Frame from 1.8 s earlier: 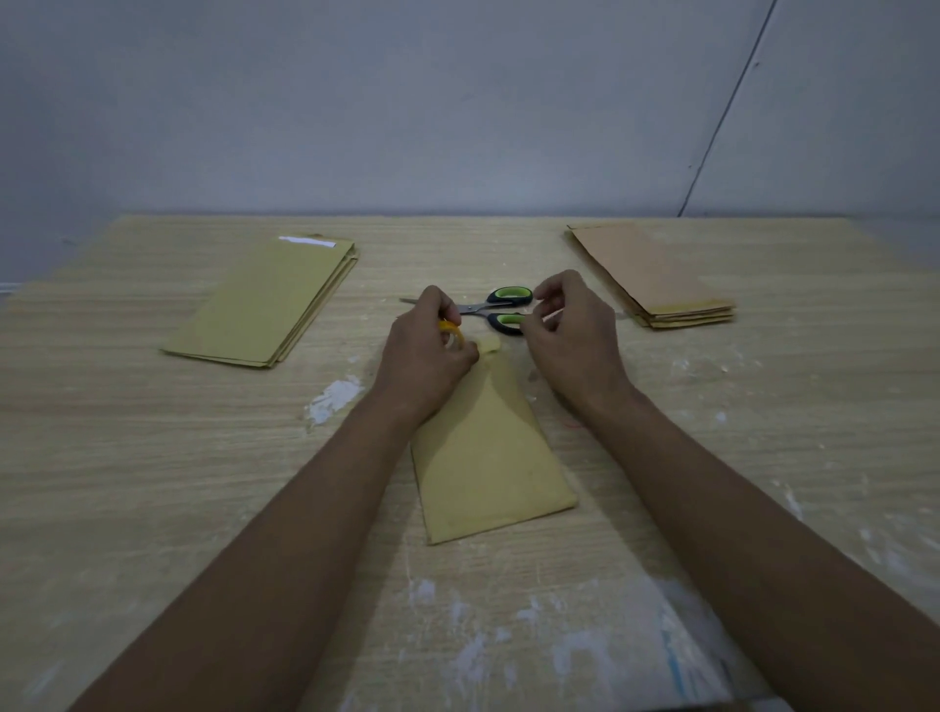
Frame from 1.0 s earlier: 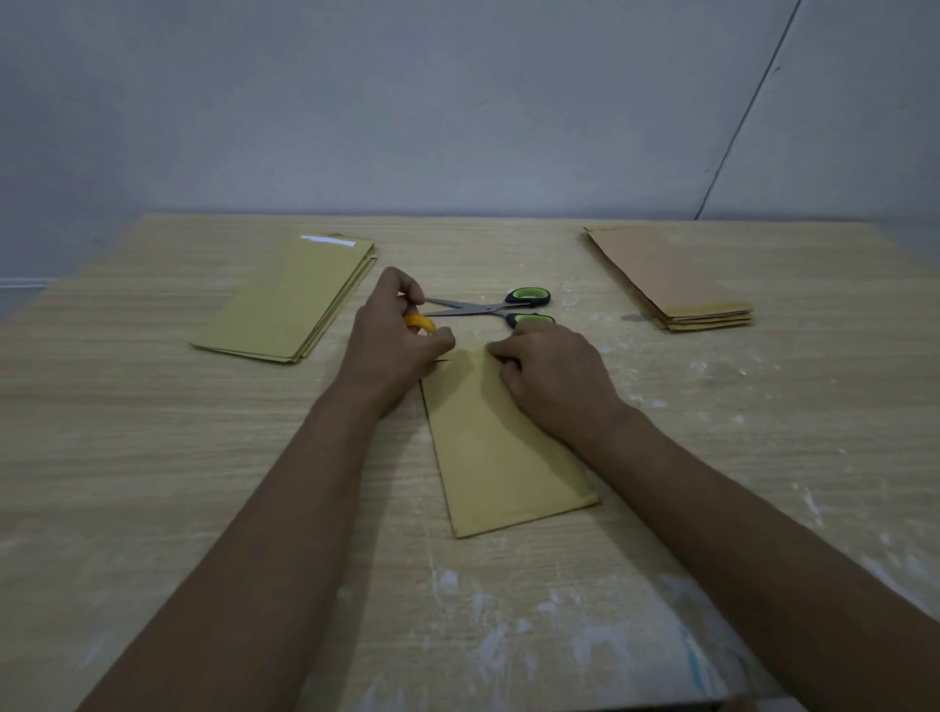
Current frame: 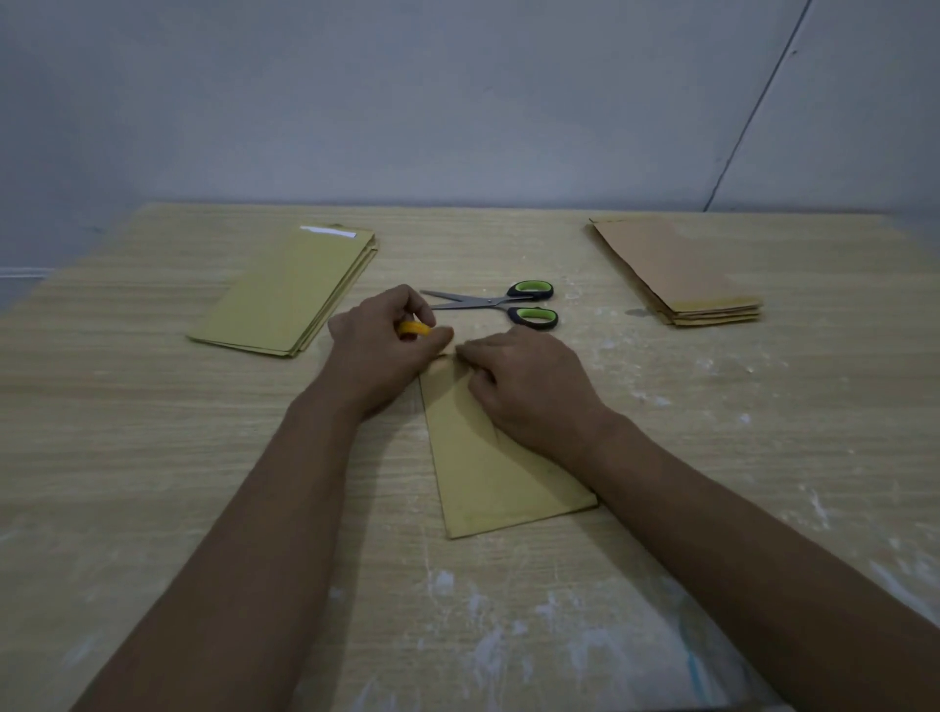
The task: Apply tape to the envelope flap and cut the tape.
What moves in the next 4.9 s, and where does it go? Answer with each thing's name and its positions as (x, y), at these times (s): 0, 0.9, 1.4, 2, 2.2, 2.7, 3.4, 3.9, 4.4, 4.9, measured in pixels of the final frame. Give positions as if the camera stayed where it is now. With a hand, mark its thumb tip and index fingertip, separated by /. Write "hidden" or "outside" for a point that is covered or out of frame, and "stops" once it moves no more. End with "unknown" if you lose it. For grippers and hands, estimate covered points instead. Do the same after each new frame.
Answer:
small yellow tape roll: (414, 329) (393, 334) (384, 333) (370, 339) (367, 344) (357, 344) (357, 358) (352, 353) (346, 353) (352, 363)
scissors with green and black handles: (492, 302) (492, 302) (491, 302) (501, 307) (501, 291) (479, 385) (464, 435) (430, 409) (415, 408) (412, 409)
left hand: (449, 328)/(427, 329) (424, 339)/(401, 318) (410, 328)/(403, 339) (408, 323)/(398, 333) (397, 325)/(390, 336) (391, 310)/(389, 344) (383, 319)/(389, 348) (382, 325)/(387, 328) (382, 331)/(369, 312) (371, 312)/(352, 346)
right hand: (475, 368)/(462, 352) (460, 357)/(419, 323) (516, 308)/(517, 285) (523, 320)/(541, 309) (524, 315)/(541, 306) (482, 405)/(527, 394) (466, 454)/(515, 435) (442, 423)/(465, 395) (432, 401)/(440, 387) (401, 436)/(451, 408)

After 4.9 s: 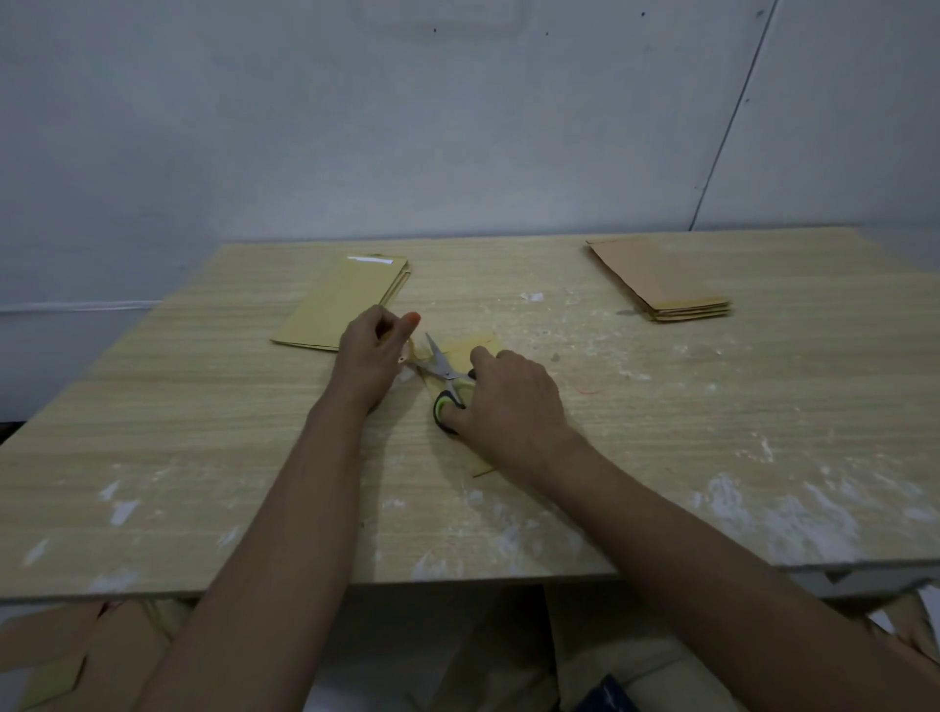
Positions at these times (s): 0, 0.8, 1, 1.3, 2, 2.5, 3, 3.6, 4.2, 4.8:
small yellow tape roll: (402, 348) (416, 287) (449, 279) (502, 281) stops
scissors with green and black handles: (448, 377) (473, 339) (514, 309) (535, 294) stops
manila envelope: (460, 395) (460, 395) (460, 395) (460, 395) (460, 395) (460, 395) (489, 404) (515, 364) (534, 363) (587, 283)
left hand: (413, 314)/(399, 340) (410, 285)/(408, 274) (443, 277)/(443, 267) (496, 280)/(497, 273) (498, 288)/(496, 275) (498, 286)/(488, 267) (476, 354)/(465, 329) (491, 304)/(488, 304) (513, 288)/(511, 291) (548, 236)/(549, 240)
right hand: (440, 401)/(476, 380) (470, 363)/(509, 346) (516, 321)/(549, 316) (534, 303)/(556, 298) (533, 296)/(559, 294) (535, 295)/(545, 288) (524, 305)/(525, 305) (525, 300)/(519, 288) (540, 282)/(534, 289) (561, 309)/(607, 279)

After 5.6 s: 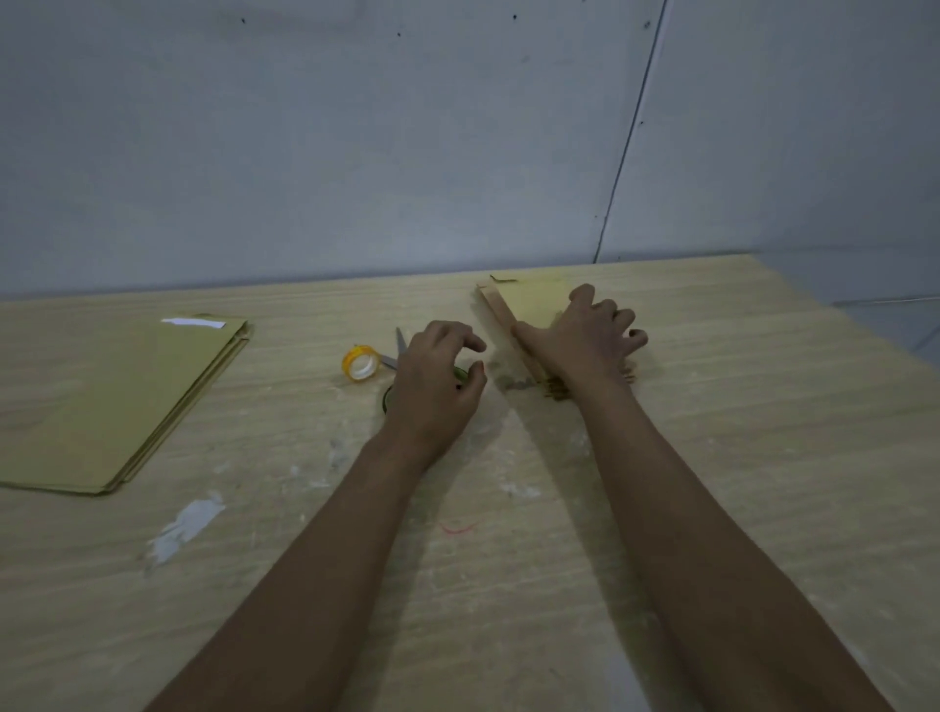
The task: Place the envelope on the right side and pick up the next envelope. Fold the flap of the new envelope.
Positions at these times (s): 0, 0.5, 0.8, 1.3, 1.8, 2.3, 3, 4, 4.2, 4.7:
manila envelope: (542, 307) (523, 313) (543, 325) stops
manila envelope with white strip: (125, 402) (125, 402) (125, 402) (125, 402) (116, 386) (95, 391) (202, 377) (286, 491) (291, 493) (347, 539)
left hand: (473, 362)/(477, 349) (464, 364)/(470, 354) (391, 366)/(393, 358) (176, 418)/(127, 391) (155, 403)/(80, 404) (134, 397)/(54, 410) (254, 401)/(170, 383) (198, 423)/(161, 406) (206, 423)/(170, 411) (253, 420)/(255, 404)
right hand: (514, 319)/(580, 299) (505, 319)/(527, 307) (438, 350)/(446, 359) (276, 464)/(284, 467) (238, 468)/(241, 471) (236, 471)/(238, 472) (240, 374)/(281, 346) (329, 444)/(303, 452) (330, 444)/(304, 454) (346, 453)/(319, 404)

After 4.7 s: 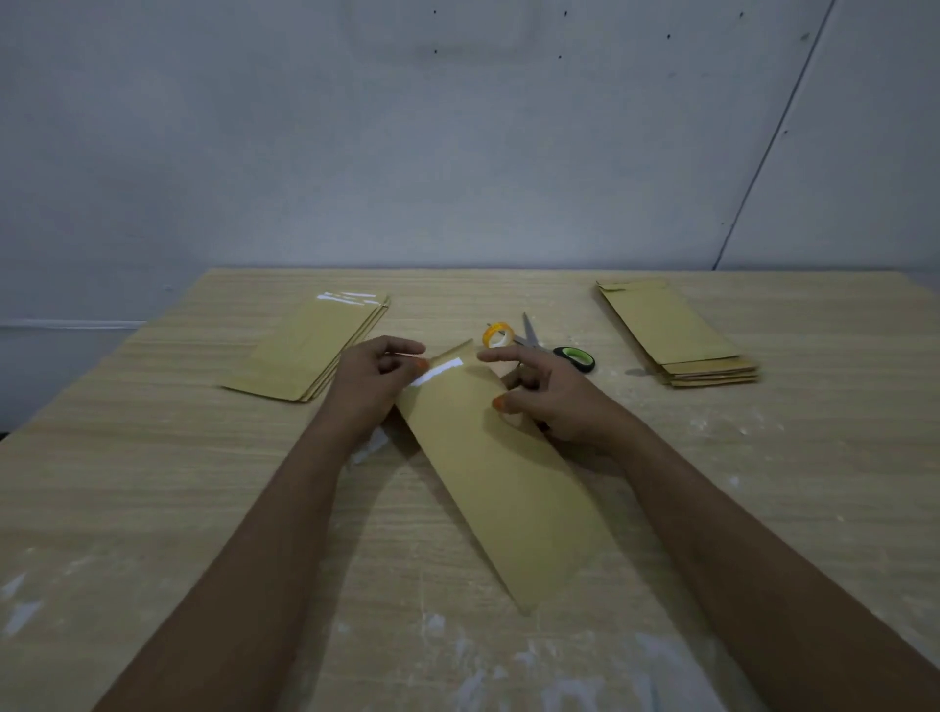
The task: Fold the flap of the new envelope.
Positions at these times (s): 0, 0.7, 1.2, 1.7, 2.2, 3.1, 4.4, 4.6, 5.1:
manila envelope with white strip: (496, 470) (524, 523) (478, 519) (503, 498) (515, 506) (490, 510) (492, 483) (491, 492) (491, 492)
left hand: (421, 369)/(423, 357) (468, 385)/(468, 370) (465, 380)/(462, 363) (468, 390)/(466, 375) (470, 376)/(468, 385) (470, 391)/(466, 385) (442, 377)/(460, 371) (441, 390)/(456, 372) (465, 363)/(466, 351)
right hand: (496, 403)/(479, 360) (484, 406)/(486, 399) (483, 408)/(494, 402) (502, 382)/(496, 363) (509, 386)/(497, 378) (487, 392)/(496, 389) (508, 351)/(510, 349) (521, 343)/(528, 319) (498, 341)/(501, 335)

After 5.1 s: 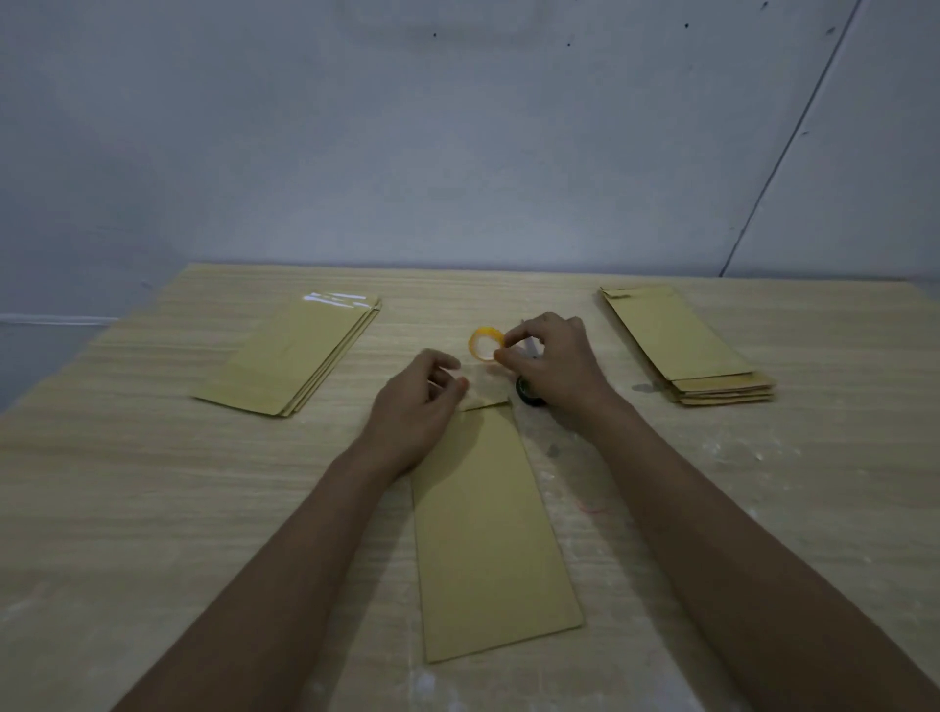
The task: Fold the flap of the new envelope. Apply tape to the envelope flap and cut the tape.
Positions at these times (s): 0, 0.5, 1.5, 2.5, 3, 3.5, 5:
small yellow tape roll: (488, 344) (466, 365) (472, 378) (461, 369) stops
left hand: (461, 377)/(462, 363) (457, 373)/(468, 376) (464, 387)/(463, 387) (453, 379)/(460, 377) (455, 381)/(461, 380) (454, 381)/(463, 381) (458, 380)/(470, 385)
right hand: (497, 353)/(500, 346) (486, 368)/(475, 361) (487, 367)/(493, 376) (485, 373)/(466, 360) (473, 360)/(473, 368) (469, 371)/(467, 376) (473, 370)/(467, 378)

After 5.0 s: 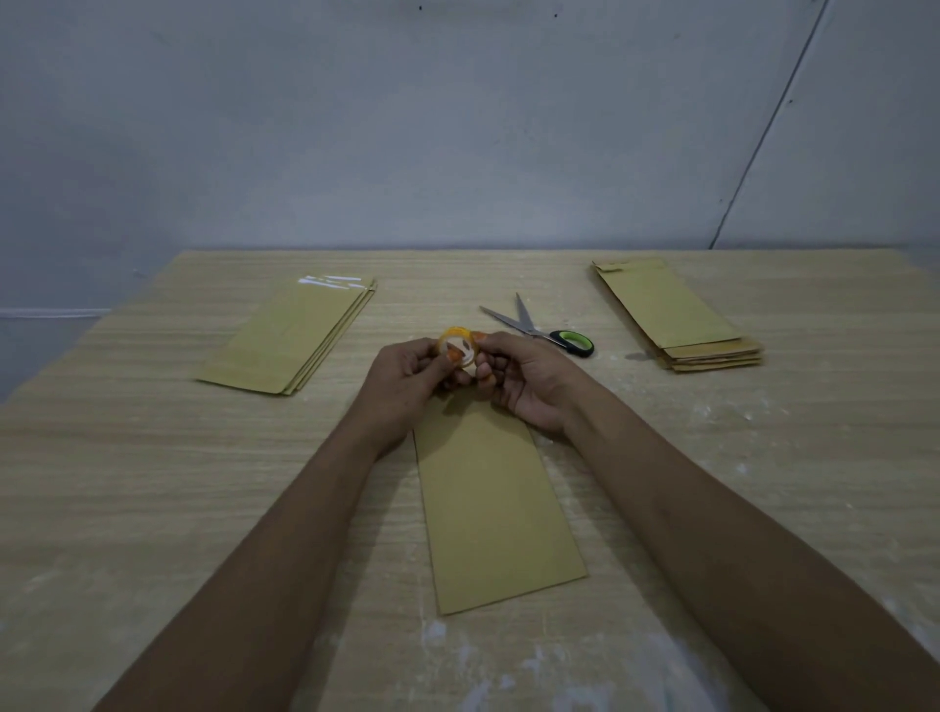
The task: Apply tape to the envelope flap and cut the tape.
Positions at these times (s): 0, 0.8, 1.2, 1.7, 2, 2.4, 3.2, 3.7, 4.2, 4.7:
left hand: (456, 353)/(468, 357) (457, 341)/(471, 358) (458, 345)/(471, 360) (454, 345)/(466, 343) (450, 342)/(463, 341) (451, 343)/(461, 338) (452, 348)/(461, 335) (454, 351)/(460, 329) (453, 348)/(458, 332) (459, 364)/(450, 353)

